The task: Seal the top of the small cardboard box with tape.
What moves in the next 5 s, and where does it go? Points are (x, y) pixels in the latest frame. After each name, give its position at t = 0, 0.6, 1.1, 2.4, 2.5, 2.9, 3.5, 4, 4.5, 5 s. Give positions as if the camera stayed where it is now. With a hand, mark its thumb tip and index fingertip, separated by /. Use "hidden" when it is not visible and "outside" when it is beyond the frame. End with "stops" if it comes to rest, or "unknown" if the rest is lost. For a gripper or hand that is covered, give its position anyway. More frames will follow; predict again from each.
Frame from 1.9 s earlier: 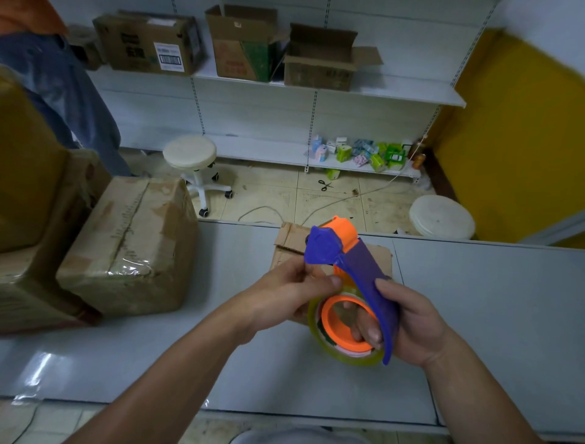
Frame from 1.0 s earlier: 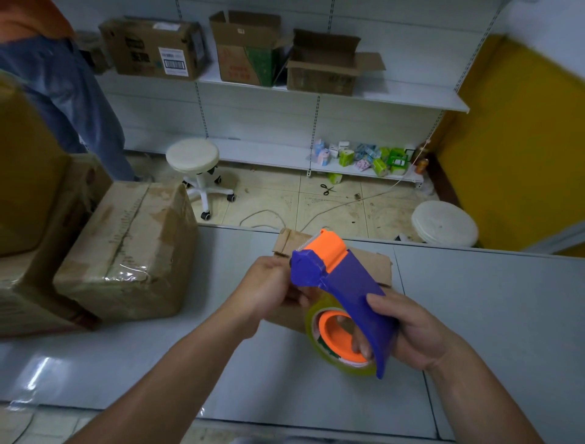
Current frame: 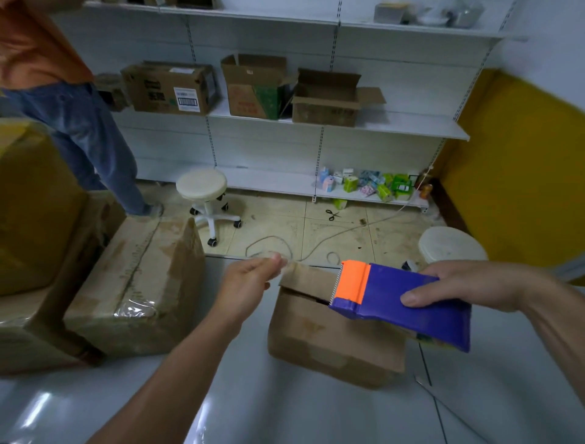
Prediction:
blue and orange tape dispenser: (402, 304) (385, 299) (406, 292) (396, 307) (387, 309) (371, 301) (363, 299) (362, 300) (369, 302) (387, 311)
small cardboard box: (336, 327) (336, 327) (336, 327) (336, 327) (336, 327) (336, 327) (317, 319) (326, 322) (343, 332) (368, 348)
left hand: (279, 253)/(290, 260) (282, 274)/(290, 269) (295, 249)/(309, 253) (281, 254)/(293, 262) (272, 260)/(284, 266) (260, 280)/(268, 276) (271, 294)/(281, 289) (271, 297)/(280, 299) (316, 362)/(323, 266) (327, 360)/(320, 275)
right hand: (402, 304)/(401, 309) (374, 293)/(381, 303) (415, 292)/(407, 303) (394, 308)/(396, 311) (385, 306)/(387, 310) (365, 300)/(373, 307) (354, 297)/(365, 306) (352, 304)/(364, 308) (353, 298)/(364, 303) (378, 306)/(387, 316)

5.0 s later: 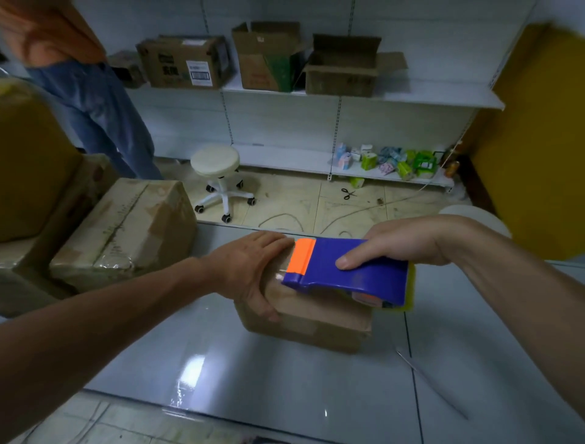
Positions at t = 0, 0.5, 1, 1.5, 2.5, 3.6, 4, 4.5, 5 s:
blue and orange tape dispenser: (349, 270) (430, 295) (433, 300) (433, 308) (399, 334) (410, 346) (418, 313) (410, 326) (424, 335)
small cardboard box: (306, 298) (307, 292) (320, 288) (321, 288) (280, 290) (269, 281) (269, 280) (280, 280) (319, 291)
left hand: (285, 316)/(296, 238) (279, 319)/(296, 241) (330, 332)/(356, 242) (345, 328)/(367, 251) (288, 334)/(324, 256) (271, 327)/(318, 250) (328, 326)/(311, 239) (338, 299)/(323, 256) (353, 290)/(326, 248)
right hand: (337, 264)/(351, 277) (431, 295)/(431, 307) (439, 298)/(429, 308) (442, 304)/(429, 315) (407, 336)/(397, 344) (395, 337)/(415, 352) (414, 312)/(426, 325) (410, 333)/(412, 330) (418, 338)/(424, 344)

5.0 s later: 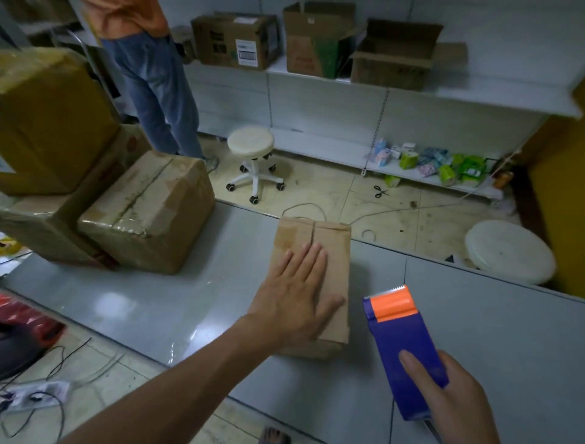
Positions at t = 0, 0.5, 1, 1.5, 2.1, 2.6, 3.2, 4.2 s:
blue and orange tape dispenser: (405, 351) (410, 366) (387, 380) (333, 397) (293, 385) (325, 371) (335, 383) (399, 409)
left hand: (341, 292)/(324, 245) (339, 245)/(333, 211) (340, 257)/(350, 274) (311, 245)/(315, 322) (295, 285)/(281, 309) (290, 273)/(280, 299) (299, 281)/(287, 307) (407, 303)/(384, 310)
right hand: (397, 352)/(403, 359) (404, 377)/(404, 379) outside/(381, 377) outside/(330, 384) outside/(292, 372) (319, 377)/(326, 364) (336, 398)/(323, 376) (439, 401)/(379, 378)

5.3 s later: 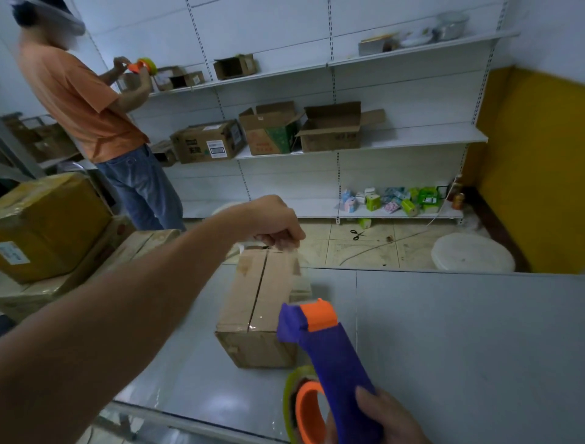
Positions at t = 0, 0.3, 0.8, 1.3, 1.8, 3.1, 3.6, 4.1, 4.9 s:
blue and orange tape dispenser: (331, 375) (361, 349) (318, 302) (322, 310) (320, 323) (331, 329) (342, 337) (331, 314) (429, 323)
left hand: (302, 235)/(298, 241) (277, 235)/(274, 245) (209, 293)/(215, 302) (198, 314)/(204, 321) (210, 320)/(214, 328) (288, 294)/(288, 267) (290, 293)/(289, 268) (283, 284)/(289, 269) (285, 289)/(290, 270)
right hand: (371, 413)/(316, 400) (392, 369)/(362, 372) (319, 298)/(332, 314) (325, 309)/(332, 321) (321, 322)/(334, 338) (332, 324)/(340, 343) (341, 333)/(350, 352) (309, 315)/(328, 312) (420, 343)/(446, 342)

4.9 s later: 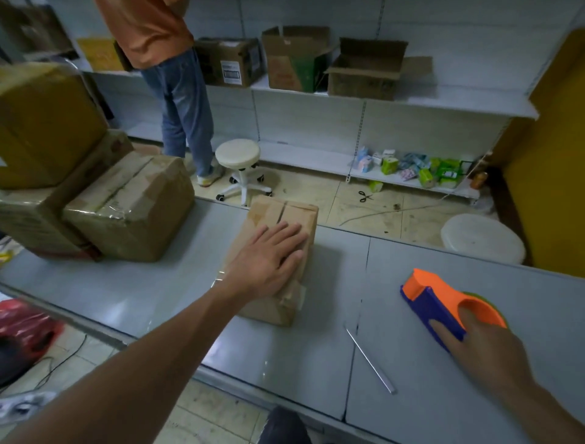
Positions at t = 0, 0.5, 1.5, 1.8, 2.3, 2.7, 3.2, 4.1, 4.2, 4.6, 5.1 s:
small cardboard box: (271, 260) (268, 252) (262, 249) (261, 251) (249, 251) (268, 253) (265, 255) (258, 256) (261, 257) (252, 251) (256, 259)
left hand: (301, 249)/(307, 228) (300, 243)/(305, 228) (253, 289)/(267, 260) (246, 284)/(266, 259) (226, 261)/(239, 224) (226, 267)/(235, 248) (235, 250)/(244, 238) (212, 269)/(236, 251) (217, 272)/(239, 253) (226, 261)/(228, 242) (244, 221)/(255, 200)
right hand: (432, 326)/(461, 331) (442, 318)/(466, 331) (262, 283)/(274, 256) (261, 285)/(275, 255) (266, 282)/(294, 248) (296, 281)/(315, 265) (292, 275)/(310, 263) (257, 294)/(299, 263) (260, 291)/(298, 271) (264, 289)/(290, 268) (301, 237)/(327, 224)

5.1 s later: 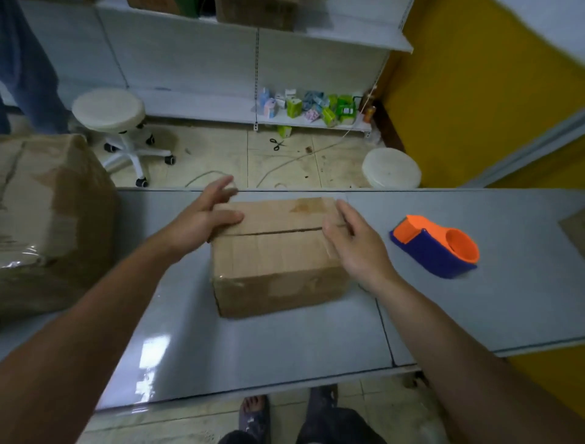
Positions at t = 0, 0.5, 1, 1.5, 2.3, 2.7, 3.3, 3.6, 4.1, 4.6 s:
blue and orange tape dispenser: (434, 246) (434, 246) (434, 246) (434, 246) (430, 241) (431, 240) (458, 253) (380, 268) (363, 274) (329, 285)
small cardboard box: (279, 255) (267, 256) (257, 239) (259, 240) (247, 242) (246, 241) (257, 242) (257, 236) stops
left hand: (248, 213)/(242, 181) (299, 258)/(303, 215) (303, 251)/(301, 221) (296, 208)/(281, 181) (307, 214)/(285, 180) (307, 214)/(285, 181) (320, 204)/(302, 179) (347, 215)/(347, 218) (340, 242)/(331, 237) (279, 255)/(299, 248)
right hand: (328, 217)/(342, 194) (303, 232)/(328, 204) (303, 256)/(307, 245) (362, 249)/(362, 233) (423, 259)/(440, 247) (426, 258)/(442, 250) (515, 273)/(444, 256) (407, 266)/(367, 270) (408, 295)/(359, 299) (383, 333)/(320, 311)

